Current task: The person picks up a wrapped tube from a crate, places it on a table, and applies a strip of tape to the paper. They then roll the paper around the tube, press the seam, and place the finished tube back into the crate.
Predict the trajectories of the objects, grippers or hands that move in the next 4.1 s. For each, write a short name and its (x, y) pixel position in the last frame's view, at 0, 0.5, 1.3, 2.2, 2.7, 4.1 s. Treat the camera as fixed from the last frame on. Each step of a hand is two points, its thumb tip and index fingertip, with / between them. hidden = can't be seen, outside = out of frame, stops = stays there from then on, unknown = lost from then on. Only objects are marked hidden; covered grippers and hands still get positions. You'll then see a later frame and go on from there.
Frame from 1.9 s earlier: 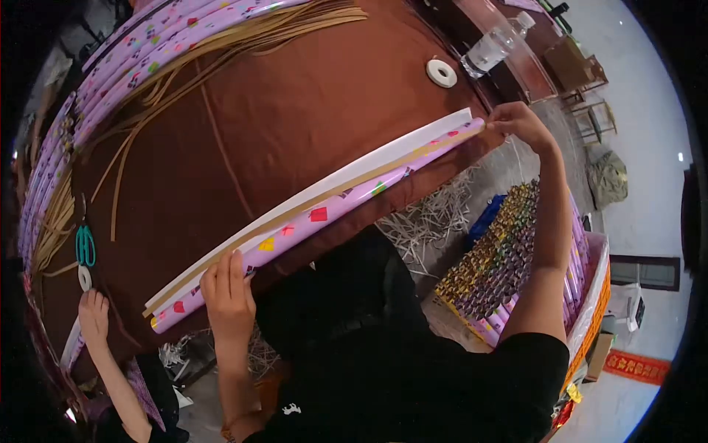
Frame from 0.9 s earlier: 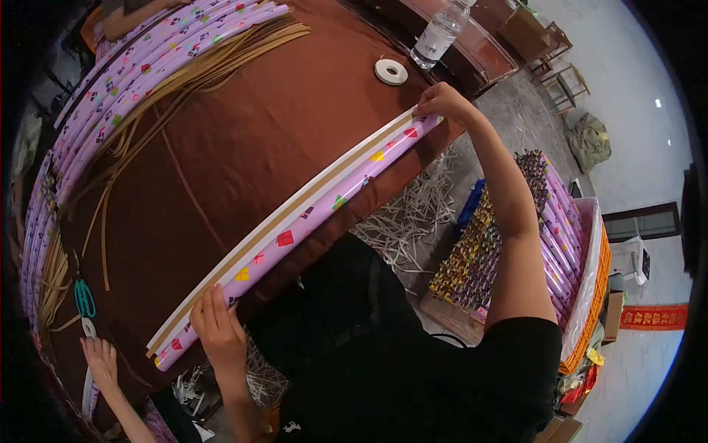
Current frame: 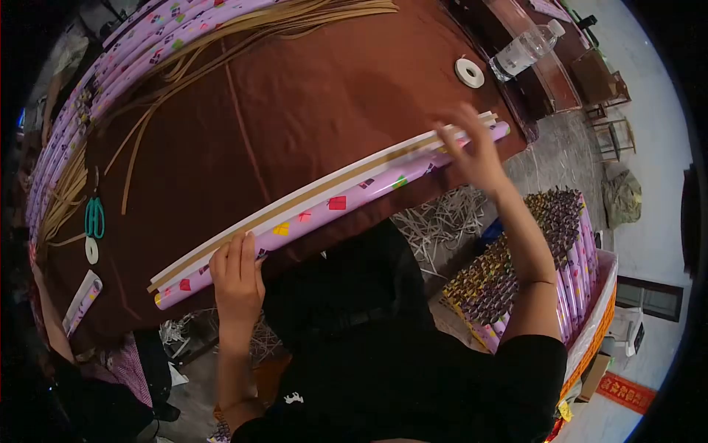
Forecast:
purple gift-wrap roll: (330, 207) (332, 207) (291, 224) (284, 243) (310, 236) (354, 209)
brown paper strip: (319, 192) (321, 192) (280, 209) (279, 233) hidden hidden
left hand: (255, 260)/(248, 234) (255, 260)/(248, 235) (255, 260)/(245, 237) (262, 266)/(250, 251) (252, 273)/(264, 234) (342, 211)/(319, 179)
right hand: (436, 132)/(435, 116) (375, 193)/(381, 173) (358, 180)/(363, 172) (366, 207)/(345, 198) (378, 218)/(348, 208) (369, 230)/(350, 212)

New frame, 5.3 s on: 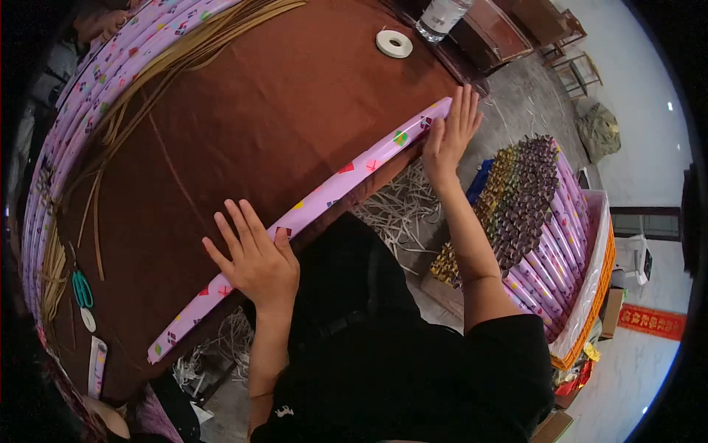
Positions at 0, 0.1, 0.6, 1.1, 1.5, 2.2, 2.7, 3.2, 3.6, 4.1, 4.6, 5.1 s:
purple gift-wrap roll: (304, 210) (302, 213) (259, 252) (227, 281) (254, 251) (262, 241) (279, 227) (284, 221) (269, 253) (321, 222) (306, 192) (257, 169)
left hand: (276, 223)/(241, 201) (275, 225)/(240, 202) (262, 243)/(217, 225) (175, 331)/(150, 325) (155, 367)/(139, 378) (186, 289)/(160, 272) (184, 293)/(160, 271) (185, 293)/(161, 273) (213, 305)/(193, 286) (311, 265)/(296, 240) (256, 210)/(257, 194) (127, 127)/(128, 108)
right hand: (434, 115)/(457, 88) (355, 164)/(366, 117) (285, 213)/(276, 184) unknown

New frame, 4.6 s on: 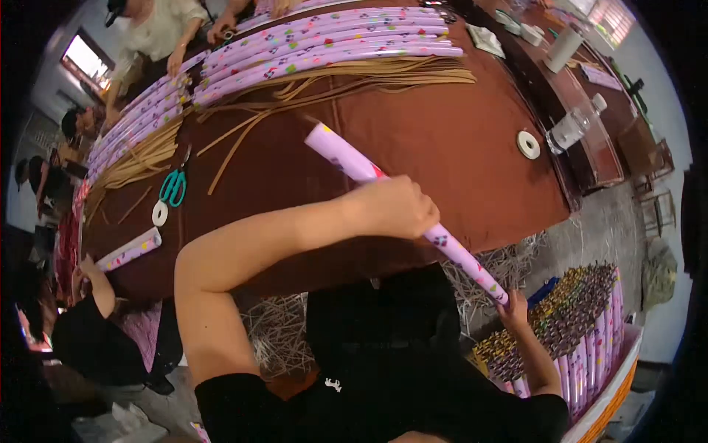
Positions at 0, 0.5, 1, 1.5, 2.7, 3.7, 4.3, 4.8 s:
purple gift-wrap roll: (429, 229) (429, 190) (435, 187) (491, 191) (473, 208) (606, 329) (625, 317) (624, 317)
left hand: (414, 217)/(422, 206) (333, 99)/(345, 87) (337, 84)/(357, 69) (318, 98)/(328, 83) (295, 80)/(295, 62) (427, 190)/(442, 169) (420, 198)/(435, 180) (418, 196)/(429, 179)
right hand: (497, 306)/(506, 294) (490, 313)/(493, 302) (483, 316)/(487, 310) (549, 278)/(562, 261) (520, 296)/(530, 275) (567, 292)/(568, 299) (627, 277)/(617, 291) (623, 294)/(609, 298)

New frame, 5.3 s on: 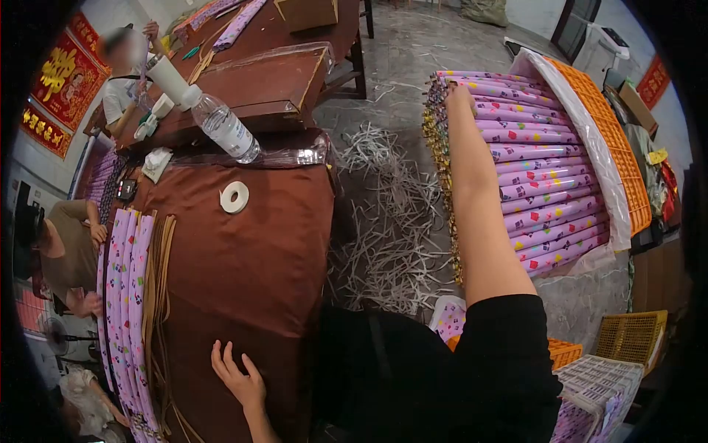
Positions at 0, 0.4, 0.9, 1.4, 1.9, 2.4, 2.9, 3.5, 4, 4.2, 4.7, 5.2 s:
left hand: (241, 358)/(229, 345) (240, 356)/(229, 345) (240, 357)/(230, 345) (240, 359)/(231, 346) (241, 360)/(231, 347) (236, 364)/(227, 354) (253, 373)/(235, 361) outside outside outside outside (483, 423)/(494, 412)
right hand: (462, 75)/(460, 79) (452, 87)/(439, 85) (441, 89)/(432, 92) (456, 135)/(453, 114) (463, 252)/(454, 225) (478, 307)/(466, 278) (421, 337)/(422, 331) outside (347, 439)/(346, 437) (343, 441)/(338, 439) (339, 441)/outside outside

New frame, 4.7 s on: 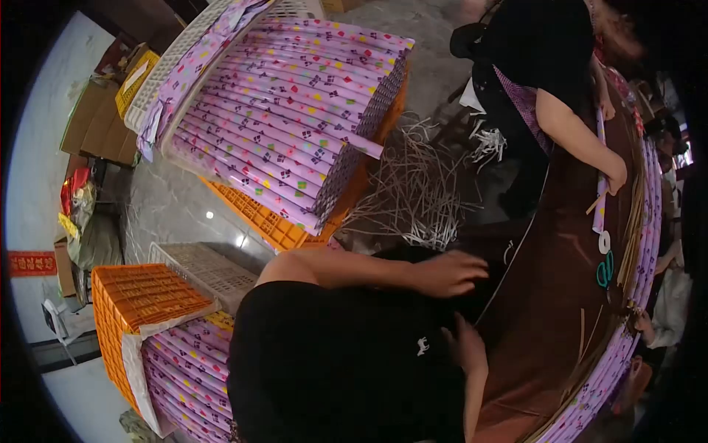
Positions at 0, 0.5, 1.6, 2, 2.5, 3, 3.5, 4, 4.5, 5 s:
bundle of purple gift-wrap rolls: (246, 183) (246, 183) (255, 149) (254, 144) (260, 139) (265, 138) (286, 139) (329, 151) (396, 177) (544, 136)
left hand: (467, 289)/(480, 277) (302, 222)/(286, 223) (290, 205)/(289, 206) (288, 177)/(292, 182) (287, 169)/(300, 173) (302, 164)/(319, 164) (337, 183)/(350, 180) (376, 211)/(391, 210) (415, 251)/(426, 247) (451, 271)/(465, 249)
right hand: (447, 330)/(455, 312) (426, 236)/(424, 226) (311, 167)/(324, 150) (314, 168)/(324, 158) (316, 168)/(319, 166) (326, 169)/(325, 154) (358, 192)/(353, 164) (401, 239)/(402, 197) (429, 295)/(444, 240) (446, 325)/(512, 275)

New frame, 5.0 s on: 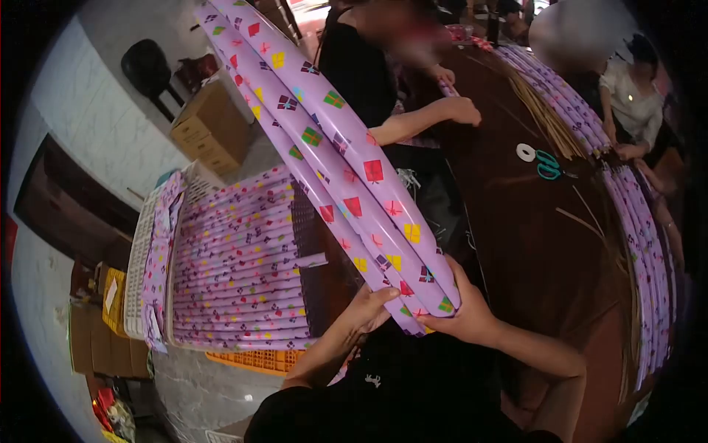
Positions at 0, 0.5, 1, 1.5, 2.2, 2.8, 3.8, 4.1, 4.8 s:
bundle of purple gift-wrap rolls: (337, 172) (527, 129) (623, 264) (622, 301) (595, 307) (580, 331) (585, 310) (588, 310) (591, 319)
left hand: (396, 287)/(403, 267) (478, 291)/(507, 262) (542, 363)/(557, 353) (521, 382)/(539, 370) (524, 423)/(534, 417) outside (582, 422)/(566, 429) (580, 411)/(549, 436) (591, 298)/(574, 303)
right hand: (418, 321)/(435, 252) (467, 323)/(527, 295) (520, 388)/(572, 377) (495, 398)/(542, 392) outside/(558, 423) outside/(580, 428) outside/(588, 412) (559, 442)/(589, 410) (612, 368)/(604, 370)

